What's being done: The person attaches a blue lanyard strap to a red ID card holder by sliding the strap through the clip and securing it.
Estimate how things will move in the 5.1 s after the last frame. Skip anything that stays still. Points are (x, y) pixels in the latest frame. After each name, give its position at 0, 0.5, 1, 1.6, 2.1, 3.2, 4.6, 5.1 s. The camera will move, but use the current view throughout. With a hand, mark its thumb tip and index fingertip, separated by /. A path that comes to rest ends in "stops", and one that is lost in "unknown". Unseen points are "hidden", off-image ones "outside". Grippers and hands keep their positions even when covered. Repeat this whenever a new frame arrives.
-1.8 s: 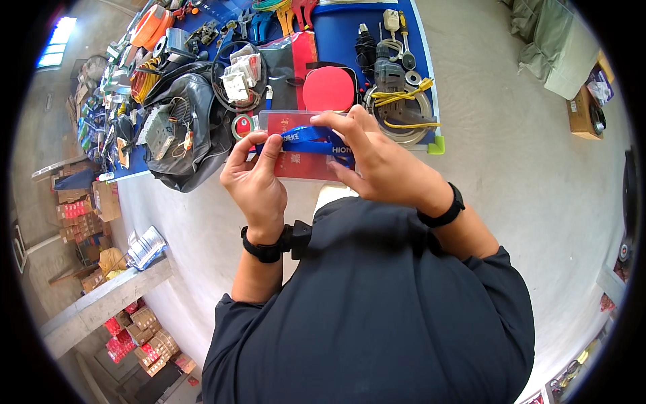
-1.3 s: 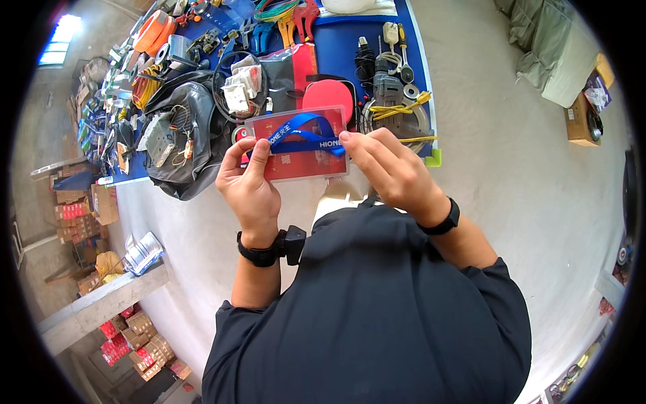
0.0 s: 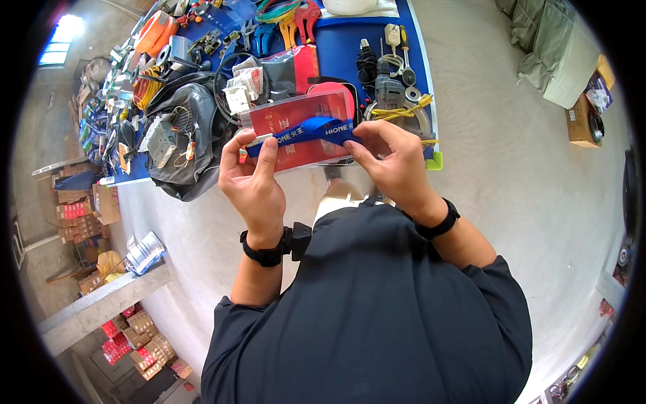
red ID card holder with blue lanyard: (300, 131) (299, 132) (314, 137) (308, 137) (304, 145) (300, 151) (308, 161) (298, 154)
left hand: (270, 142)/(252, 130) (274, 141)/(250, 123) (305, 147)/(297, 129) (305, 150)/(296, 138) (305, 157)/(299, 141) (299, 157)/(293, 141) (304, 166)/(299, 153) (294, 159)/(290, 150)
right hand: (349, 147)/(359, 134) (359, 148)/(353, 139) (372, 135)/(369, 127) (347, 150)/(356, 134) (342, 156)/(325, 137) (346, 156)/(333, 148) (339, 166)/(340, 155) (336, 159)/(327, 143)

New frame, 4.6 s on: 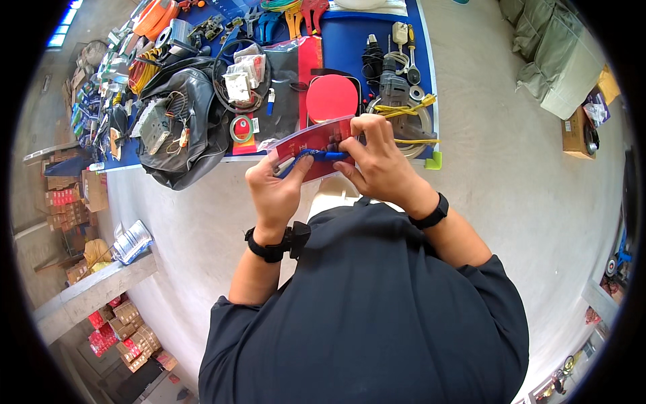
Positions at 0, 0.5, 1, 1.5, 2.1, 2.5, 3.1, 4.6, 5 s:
red ID card holder with blue lanyard: (314, 151) (303, 144) (231, 122) (207, 105) (258, 114) (324, 153) (366, 183) (326, 100) (326, 100)
left hand: (310, 157)/(305, 143) (300, 149)/(296, 139) (239, 128)/(237, 117) (220, 114)/(222, 102) (267, 119)/(269, 107) (326, 152)/(328, 143) (354, 172)/(349, 153) (284, 128)/(285, 127) (281, 111)/(282, 98)
right hand: (345, 159)/(348, 147) (343, 152)/(337, 135) (262, 117)/(264, 104) (255, 119)/(244, 102) (294, 136)/(298, 129) (345, 170)/(351, 162) (389, 183)/(387, 179) (396, 162)/(395, 165) (383, 154)/(383, 156)

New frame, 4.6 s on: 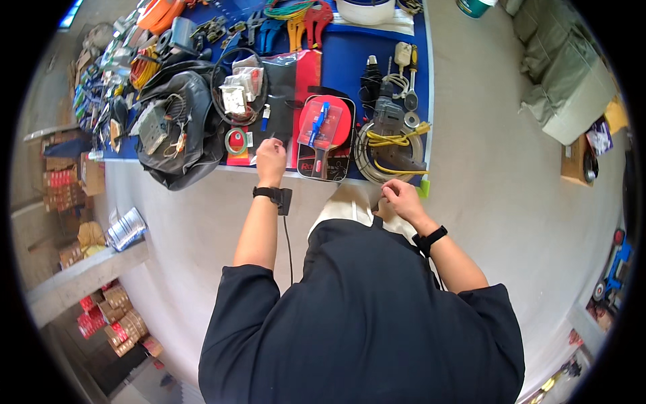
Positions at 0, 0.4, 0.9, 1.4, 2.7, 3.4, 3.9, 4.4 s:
red ID card holder with blue lanyard: (319, 124) (319, 124) (319, 124) (325, 124) (320, 123) (312, 125) (313, 127) (306, 133)
small silver clip with blue tab: (265, 117) (269, 113) (304, 115) hidden (332, 123) (326, 127) (321, 130) (318, 134)
left hand: (279, 145)/(279, 143) (277, 125)/(279, 112) (305, 122)/(311, 112) (321, 129)/(328, 127) (316, 147)/(318, 136) (316, 146)/(321, 135) (317, 142)/(320, 135) (316, 157)/(315, 148)
right hand: (385, 189)/(383, 191) (372, 180)/(372, 181) (341, 138)/(341, 141) (339, 134)/(339, 124) (343, 132)/(345, 127) (326, 134)/(327, 129) (329, 137)/(328, 133) (322, 140)/(326, 137)

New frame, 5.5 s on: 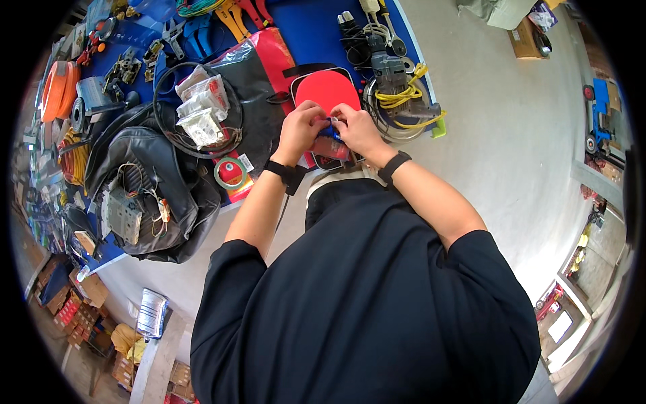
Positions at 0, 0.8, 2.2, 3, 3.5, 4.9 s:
small silver clip with blue tab: (335, 121) (338, 118) (346, 124) hidden hidden (383, 126)
left hand: (326, 123)/(323, 116) (325, 144)/(334, 132) (339, 142)/(337, 136) (335, 146)/(338, 143) (336, 143)/(338, 133) (351, 141)/(351, 135)
right hand: (335, 120)/(333, 113) (335, 117)/(337, 114) (348, 121)/(350, 118) (348, 149)/(346, 145) (354, 140)/(354, 135) (378, 133)/(373, 111)

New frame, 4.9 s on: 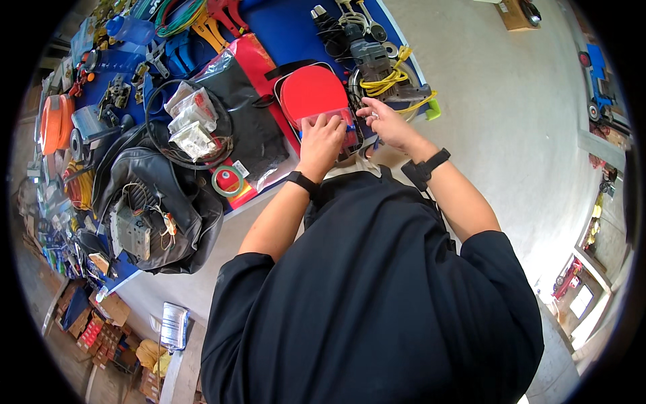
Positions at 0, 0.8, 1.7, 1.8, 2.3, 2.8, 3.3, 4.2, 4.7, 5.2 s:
red ID card holder with blue lanyard: (328, 129) (310, 97) (305, 83) (304, 83) (301, 80) (313, 70) (314, 66) (324, 124) (341, 173) (368, 189)
small silver clip with blue tab: (373, 115) (351, 100) (356, 73) (356, 69) (350, 82) (347, 77) (357, 74) (371, 150) (418, 200) (432, 224)
left hand: (342, 134)/(341, 128) (321, 99)/(317, 90) (327, 82)/(323, 75) (330, 87)/(326, 79) (325, 95)/(328, 85) (328, 85)/(318, 76) (333, 87)/(326, 76) (326, 153)/(342, 130) (327, 192)/(353, 198) (356, 217)/(345, 190)
right hand: (370, 123)/(362, 101) (353, 110)/(341, 82) (347, 80)/(355, 96) (348, 78)/(356, 95) (349, 90)/(345, 97) (351, 78)/(339, 78) (343, 82)/(341, 74) (378, 151)/(350, 158) (395, 229)/(378, 193) (402, 237)/(401, 214)

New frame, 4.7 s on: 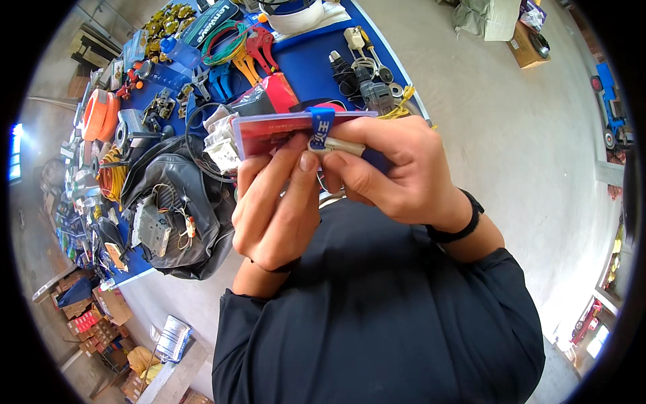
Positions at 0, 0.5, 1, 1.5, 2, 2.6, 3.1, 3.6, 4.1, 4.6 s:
red ID card holder with blue lanyard: (301, 131) (316, 141) (317, 155) (319, 145) (310, 129) (319, 155) (310, 166) (304, 162) (312, 155) (331, 151)
small silver clip with blue tab: (349, 148) (362, 165) (359, 183) (359, 166) (337, 132) (338, 148) (334, 168) (333, 178) (333, 159) (344, 137)
left hand: (301, 157)/(306, 145) (317, 172)/(303, 142) (317, 188)/(311, 153) (322, 175)/(316, 151) (320, 136)/(315, 127) (323, 148)/(326, 147) (316, 171)/(311, 177) (310, 184)/(304, 184) (318, 163)/(319, 158) (318, 153)/(323, 149)
right hand: (331, 164)/(323, 145) (341, 175)/(333, 152) (346, 186)/(334, 168) (345, 172)/(339, 158) (332, 137)/(332, 129) (334, 153)/(333, 154) (329, 176)/(332, 178) (327, 194)/(334, 187) (327, 170)/(338, 167) (346, 136)/(346, 144)

